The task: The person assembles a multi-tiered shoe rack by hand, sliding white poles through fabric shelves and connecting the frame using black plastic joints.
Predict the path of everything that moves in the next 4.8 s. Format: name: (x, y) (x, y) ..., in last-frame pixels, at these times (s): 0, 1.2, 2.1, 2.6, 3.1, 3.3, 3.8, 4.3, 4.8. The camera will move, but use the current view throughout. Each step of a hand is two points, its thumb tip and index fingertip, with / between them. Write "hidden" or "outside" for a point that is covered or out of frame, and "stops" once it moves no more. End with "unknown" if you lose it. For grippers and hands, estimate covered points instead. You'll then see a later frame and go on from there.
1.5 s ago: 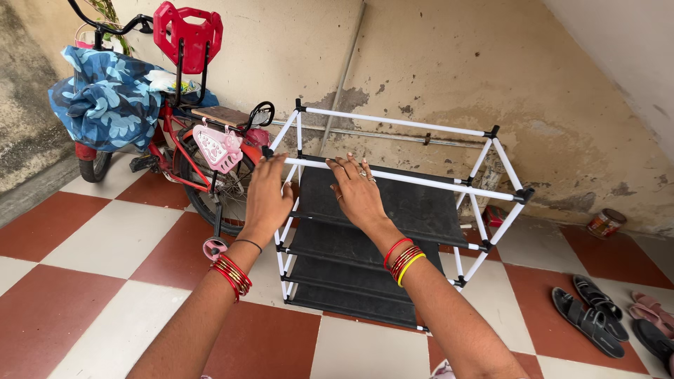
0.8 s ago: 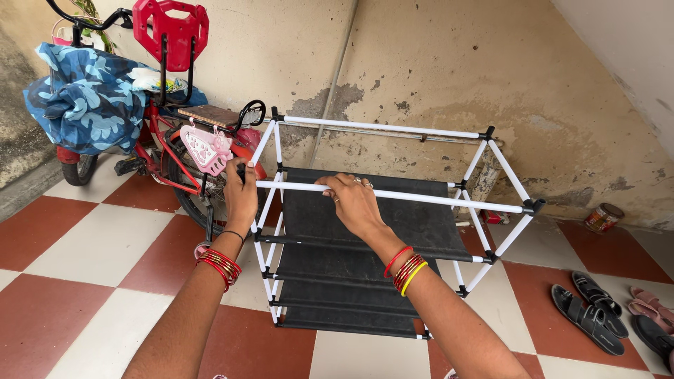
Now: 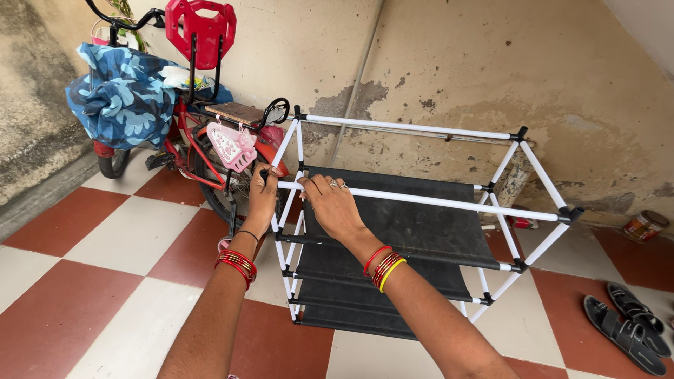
shoe rack with white frame and black fabric shelves: (400, 230) (397, 225) (395, 227) (397, 226) (395, 226) (395, 226) (394, 225) (392, 226) (386, 226)
left hand: (275, 172)/(277, 175) (277, 170)/(279, 180) (280, 170)/(284, 179) (279, 170)/(283, 179) (277, 170)/(282, 178) (279, 169)/(283, 177) (276, 168)/(278, 178) (275, 169)/(276, 177) (298, 168)/(275, 145)
right hand: (303, 195)/(303, 180) (295, 180)/(296, 198) (295, 192)/(290, 184) (286, 180)/(291, 195) (295, 193)/(291, 181) (284, 191)/(293, 184) (276, 209)/(292, 205) (284, 200)/(298, 196) (331, 177)/(343, 181)

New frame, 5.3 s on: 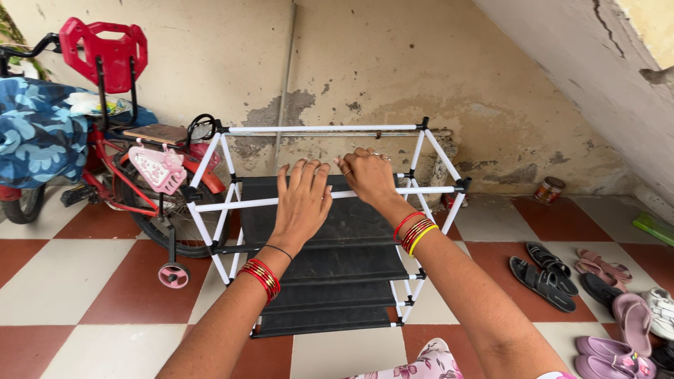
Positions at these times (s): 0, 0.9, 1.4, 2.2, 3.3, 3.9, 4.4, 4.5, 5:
shoe rack with white frame and black fabric shelves: (319, 223) (319, 223) (329, 217) (333, 218) (337, 220) (335, 219) stops
left hand: (328, 189)/(324, 166) (428, 206)/(430, 185) (428, 196)/(431, 187) (423, 195)/(425, 191) (444, 201)/(446, 189) (436, 201)/(442, 191) (441, 198)/(444, 194) (441, 191)/(447, 185) (436, 191)/(442, 186)
right hand: (338, 162)/(347, 168) (437, 146)/(456, 150) (434, 158)/(447, 174) (438, 160)/(445, 168) (449, 148)/(453, 162) (445, 156)/(450, 163) (445, 161)/(451, 162) stops

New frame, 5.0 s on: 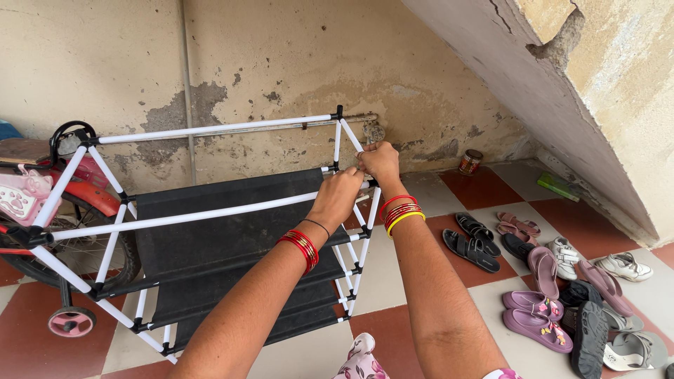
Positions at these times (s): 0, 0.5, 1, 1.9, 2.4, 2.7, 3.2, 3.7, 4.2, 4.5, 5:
shoe rack with white frame and black fabric shelves: (244, 232) (246, 232) (245, 231) (245, 230) (260, 228) stops
white pole: (221, 212) (224, 212) (225, 211) (221, 220) (219, 218) (240, 219) (223, 245) (200, 260) (183, 273) (174, 319) (153, 353)
left hand: (350, 187)/(355, 181) (348, 191)/(354, 188) (361, 197)/(358, 180) (318, 187)/(325, 185) (313, 203)/(318, 201) (307, 249)/(305, 247) (241, 287)/(229, 267) (187, 335)/(185, 320) outside outside outside
right hand: (359, 155)/(365, 154) (361, 156)/(366, 154) (360, 156)/(367, 153) (372, 147)/(372, 137) (328, 202)/(332, 203) (317, 252)/(314, 252) (243, 318)/(238, 311) outside/(173, 360) (182, 335)/(196, 313) (163, 335)/(165, 321) (125, 374)/(127, 375)

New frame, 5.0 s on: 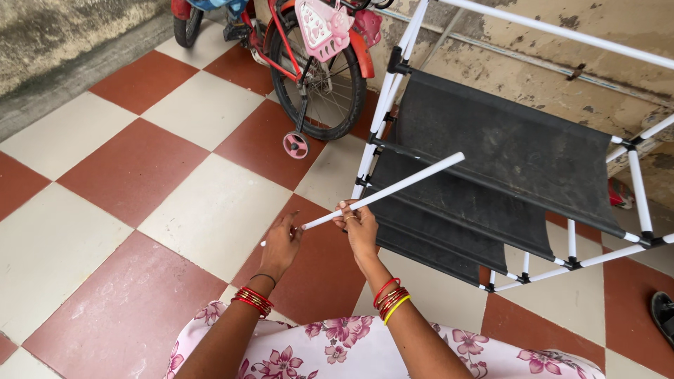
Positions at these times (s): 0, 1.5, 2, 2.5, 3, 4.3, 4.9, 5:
white pole: (363, 202) (307, 215) (321, 207) (320, 201) (322, 202) (321, 193) stops
left hand: (302, 229)/(297, 211) (310, 252)/(306, 209) (327, 229)/(297, 213) (340, 229)/(313, 221) (343, 229)/(315, 225) (333, 208)/(330, 192) (376, 170)/(375, 144) (385, 160)/(387, 132)
right hand: (343, 203)/(341, 205) (317, 244)/(311, 243) (322, 241)/(316, 246) (342, 237)/(317, 235) (355, 250)/(323, 246) (345, 192)/(349, 178) (390, 166)/(398, 145) (399, 162)/(409, 141)

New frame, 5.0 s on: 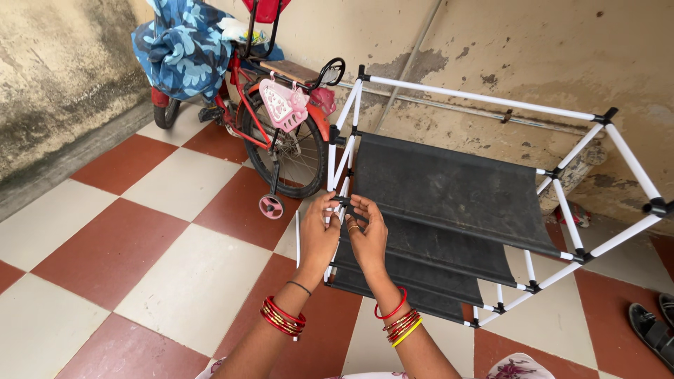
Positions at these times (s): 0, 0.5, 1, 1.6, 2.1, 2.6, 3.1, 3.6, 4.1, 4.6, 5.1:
shoe rack with white frame and black fabric shelves: (447, 200) (439, 196) (429, 197) (430, 217) (429, 217) (431, 220) (439, 223) (438, 221) (440, 218) stops
white pole: (480, 97) (480, 97) (480, 97) (480, 97) (480, 97) (480, 97) (474, 110) (472, 114) (477, 118) stops
left hand: (335, 217)/(334, 192) (394, 215)/(401, 203) (401, 233)/(406, 207) (382, 170)/(388, 149) (347, 129)/(335, 98) (363, 146)/(337, 105) (363, 143)/(339, 104) (358, 138)/(336, 110) (336, 124)/(337, 104) (339, 127)/(338, 110) (334, 129)/(341, 102)
right hand: (349, 217)/(355, 197) (405, 220)/(408, 200) (429, 223)/(422, 212) (422, 246)/(416, 231) (411, 227)/(412, 216) (384, 133)/(386, 128) (366, 94)/(369, 90) (363, 99)/(366, 92) (371, 94)/(367, 95) (365, 101)/(368, 93) (365, 100)/(367, 93)

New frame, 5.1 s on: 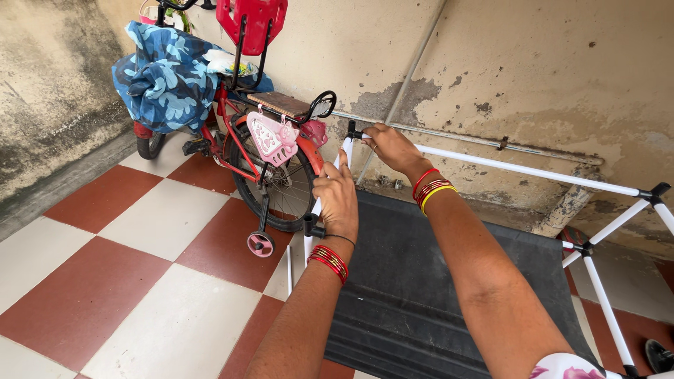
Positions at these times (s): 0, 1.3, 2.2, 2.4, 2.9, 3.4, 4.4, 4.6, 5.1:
shoe rack with white frame and black fabric shelves: (453, 274) (458, 281) (452, 277) (445, 273) (457, 279) (472, 283) (497, 284) stops
white pole: (493, 164) (498, 165) (497, 163) (497, 164) (480, 171) (469, 165) (457, 166) stops
left hand: (329, 179)/(336, 148) (365, 187)/(356, 145) (559, 221)/(567, 180) (582, 230)/(594, 189) (606, 227)/(623, 200) (591, 201)/(609, 188) (595, 192)/(604, 190) (592, 191)/(603, 186) (587, 195)/(596, 188)
right hand: (364, 142)/(365, 133) (422, 167)/(425, 132) (632, 216)/outside (646, 216)/outside (658, 239)/outside (667, 240)/outside outside outside outside

